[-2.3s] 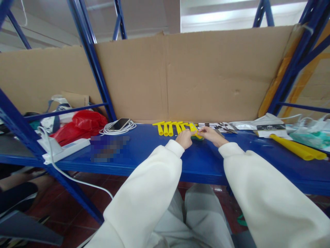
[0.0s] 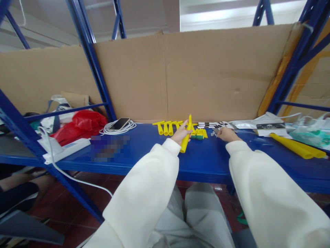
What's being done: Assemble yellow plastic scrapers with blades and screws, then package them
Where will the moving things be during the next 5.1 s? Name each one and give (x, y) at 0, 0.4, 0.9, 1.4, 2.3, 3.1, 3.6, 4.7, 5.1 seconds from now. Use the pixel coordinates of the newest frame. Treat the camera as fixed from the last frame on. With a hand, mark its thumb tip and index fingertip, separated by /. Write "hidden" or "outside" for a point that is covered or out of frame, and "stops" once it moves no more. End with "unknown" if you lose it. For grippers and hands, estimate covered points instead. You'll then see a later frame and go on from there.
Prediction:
left hand: (193, 131)/(187, 119) (193, 132)/(187, 119) (194, 132)/(188, 120) (193, 132)/(187, 120) (194, 132)/(189, 120) (195, 134)/(192, 122) (197, 135)/(195, 123) (197, 134)/(195, 122) (192, 131)/(189, 121)
right hand: (219, 136)/(217, 138) (218, 136)/(216, 138) (217, 136)/(216, 138) (217, 135)/(215, 137) (218, 135)/(215, 137) (206, 127)/(205, 130) (197, 123)/(199, 125) (198, 121)/(201, 125) (200, 140)/(202, 137)

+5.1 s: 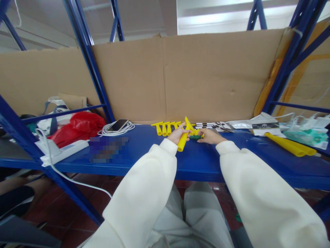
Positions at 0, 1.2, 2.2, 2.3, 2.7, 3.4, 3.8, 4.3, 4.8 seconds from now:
green and yellow screwdriver: (195, 137) (207, 121) (205, 121) stops
right hand: (197, 141)/(199, 137) (215, 112)/(216, 118) (211, 113)/(214, 119) (211, 113)/(214, 118) (210, 114)/(213, 117) (210, 112)/(212, 117) (213, 111)/(212, 119) (213, 111)/(214, 120) (213, 111)/(215, 119)

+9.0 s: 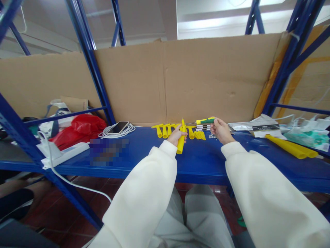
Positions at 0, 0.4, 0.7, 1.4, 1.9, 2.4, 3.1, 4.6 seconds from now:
right hand: (211, 115)/(211, 119) (213, 114)/(216, 121) stops

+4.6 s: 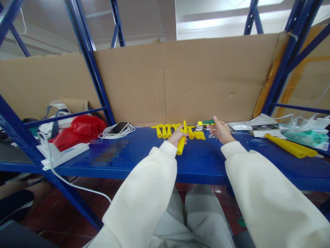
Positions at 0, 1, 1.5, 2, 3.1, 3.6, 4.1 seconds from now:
green and yellow screwdriver: (205, 123) (202, 134) (199, 139) stops
black and white packaging card: hidden hidden hidden hidden (239, 126) (233, 125) (211, 116)
right hand: (212, 113)/(215, 122) (203, 128)/(204, 131) (199, 134)/(205, 137) (208, 134)/(209, 137) unknown

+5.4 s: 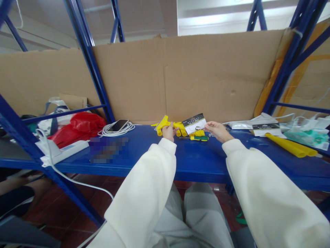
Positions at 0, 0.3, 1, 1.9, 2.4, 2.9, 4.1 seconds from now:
yellow plastic scraper: (166, 125) (175, 129) (198, 140) (205, 141) (204, 143) (202, 140) (208, 137)
black and white packaging card: (194, 124) (192, 127) (191, 126) (193, 123) (192, 130) (189, 129) (198, 118)
right hand: (201, 125)/(205, 126) (198, 127)/(202, 128) (199, 128)/(202, 129) (199, 125)/(204, 127) (199, 128)/(201, 131) (192, 137)/(193, 132) (200, 130)/(197, 124)

